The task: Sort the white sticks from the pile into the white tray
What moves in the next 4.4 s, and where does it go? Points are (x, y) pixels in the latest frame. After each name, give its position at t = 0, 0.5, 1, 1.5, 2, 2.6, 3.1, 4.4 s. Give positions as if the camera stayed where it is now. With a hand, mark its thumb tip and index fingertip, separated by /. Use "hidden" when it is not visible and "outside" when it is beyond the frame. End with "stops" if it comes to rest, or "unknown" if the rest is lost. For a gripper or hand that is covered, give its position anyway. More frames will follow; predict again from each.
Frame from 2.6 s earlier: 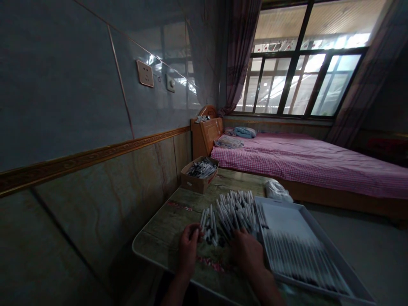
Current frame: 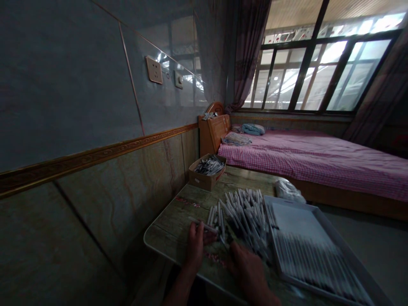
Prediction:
left hand: (205, 220)/(203, 226) (207, 223)/(206, 226) (202, 221)/(200, 223) (204, 222)/(201, 224) (207, 224)/(204, 224) (211, 224)/(206, 224) stops
right hand: (233, 259)/(231, 257) (223, 235)/(215, 229) (232, 242)/(227, 243) (233, 237)/(228, 237) (228, 237)/(226, 234) (227, 237)/(225, 236) (226, 238)/(224, 237) (227, 238)/(222, 247)

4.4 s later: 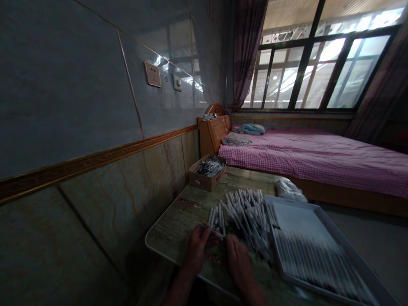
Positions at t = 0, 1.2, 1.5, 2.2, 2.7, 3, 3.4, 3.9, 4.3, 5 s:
white pen with dark tip: (215, 233) (215, 233) (214, 231) (234, 225) (234, 225) (230, 226) (215, 228) (213, 230) (214, 231) (248, 221)
small white pen cap: hidden hidden hidden hidden (205, 202) (201, 207) (200, 215) (202, 218) (205, 219) hidden
left hand: (211, 228)/(208, 228) (213, 230)/(211, 230) (216, 230)/(213, 230) (218, 209)/(217, 208) (212, 200)/(208, 201) (206, 205)/(202, 206) (203, 214)/(201, 214) (205, 217)/(202, 218) (207, 219)/(203, 218) (200, 217)/(200, 216)
right hand: (227, 238)/(223, 248) (225, 238)/(221, 249) (225, 238)/(221, 250) (240, 233)/(232, 238) (239, 234)/(232, 238) (234, 234)/(229, 239) (225, 242)/(220, 241) (223, 242)/(219, 241) (222, 244)/(218, 242) (253, 226)/(248, 232)

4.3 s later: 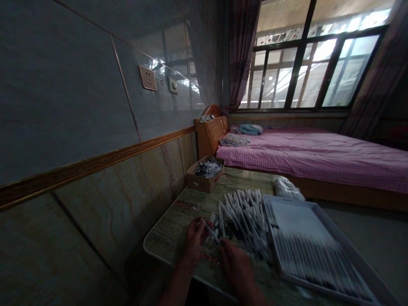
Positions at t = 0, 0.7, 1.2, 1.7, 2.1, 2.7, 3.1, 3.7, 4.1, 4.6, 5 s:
white pen with dark tip: (212, 233) (246, 221) (279, 213) (275, 213) stops
white pen with dark tip: hidden hidden hidden hidden hidden (211, 228) (210, 227) (193, 221) (205, 231) (211, 231) (212, 231)
left hand: (206, 221)/(201, 220) (198, 219)/(198, 218) (204, 224)/(203, 221) (202, 224)/(202, 221) (204, 226)/(207, 223) (206, 228)/(209, 225) (209, 227)/(211, 223) (196, 223)/(199, 222) (209, 230)/(211, 225) (212, 235)/(216, 228) (212, 235)/(216, 228)
right hand: (221, 246)/(218, 244) (251, 227)/(247, 233) (284, 216)/(284, 225) (279, 216)/(278, 218) (263, 216)/(259, 212) (229, 235)/(228, 235) (229, 235)/(228, 237) (238, 244)/(232, 239) (244, 239)/(241, 240) (246, 237)/(243, 239) (246, 243)/(238, 238)

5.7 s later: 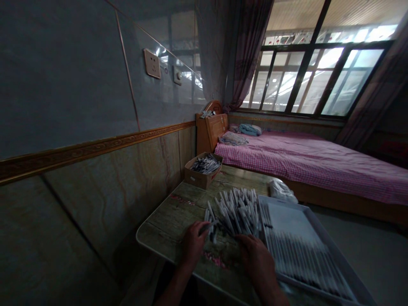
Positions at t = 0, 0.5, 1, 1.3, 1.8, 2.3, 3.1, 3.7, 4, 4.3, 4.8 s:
white pen with dark tip: (208, 226) (209, 226) (210, 232) (205, 224) (207, 224) (207, 224) (216, 226) (217, 226) (218, 227) stops
right hand: (244, 245)/(234, 238) (247, 243)/(237, 238) (248, 233)/(237, 232) (232, 228)/(226, 219) (217, 237)/(214, 237) (220, 233)/(216, 234) (229, 229)/(228, 225) (231, 227)/(229, 223) (228, 226)/(226, 223) (228, 226)/(225, 224) (230, 231)/(225, 228)

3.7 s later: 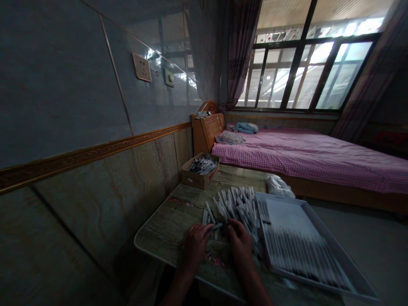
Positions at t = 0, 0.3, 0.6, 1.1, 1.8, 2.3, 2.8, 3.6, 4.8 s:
white pen with dark tip: (215, 226) (216, 227) (216, 228) (216, 230) (221, 239) (218, 233) (216, 240) (215, 239) (221, 235)
left hand: (208, 233)/(215, 226) (209, 234)/(215, 227) (208, 233)/(216, 226) (208, 233)/(216, 227) (212, 239)/(223, 236) (210, 231)/(211, 229) (216, 237)/(216, 239) (216, 236)/(216, 240) (219, 234)/(217, 235)
right hand: (229, 226)/(227, 222) (226, 225)/(224, 223) (226, 226)/(224, 223) (228, 230)/(223, 228) (231, 235)/(230, 247) (234, 242)/(231, 242) (233, 246)/(229, 257) (230, 245)/(229, 257) (231, 243)/(226, 249)

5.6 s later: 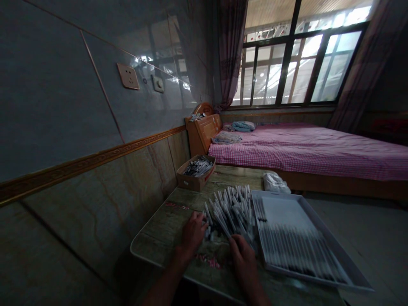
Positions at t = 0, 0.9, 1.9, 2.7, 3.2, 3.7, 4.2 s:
white pen with dark tip: (225, 229) (225, 228) (226, 230) (211, 235) stops
left hand: (206, 225)/(206, 222) (207, 228)/(208, 228) (214, 240)/(220, 238) (197, 222)/(194, 222) (195, 223)/(192, 223) (196, 225)/(193, 225) (201, 225)/(198, 224)
right hand: (230, 238)/(227, 242) (230, 237)/(227, 241) (230, 237)/(227, 241) (221, 247)/(217, 246) (221, 249)/(216, 246) stops

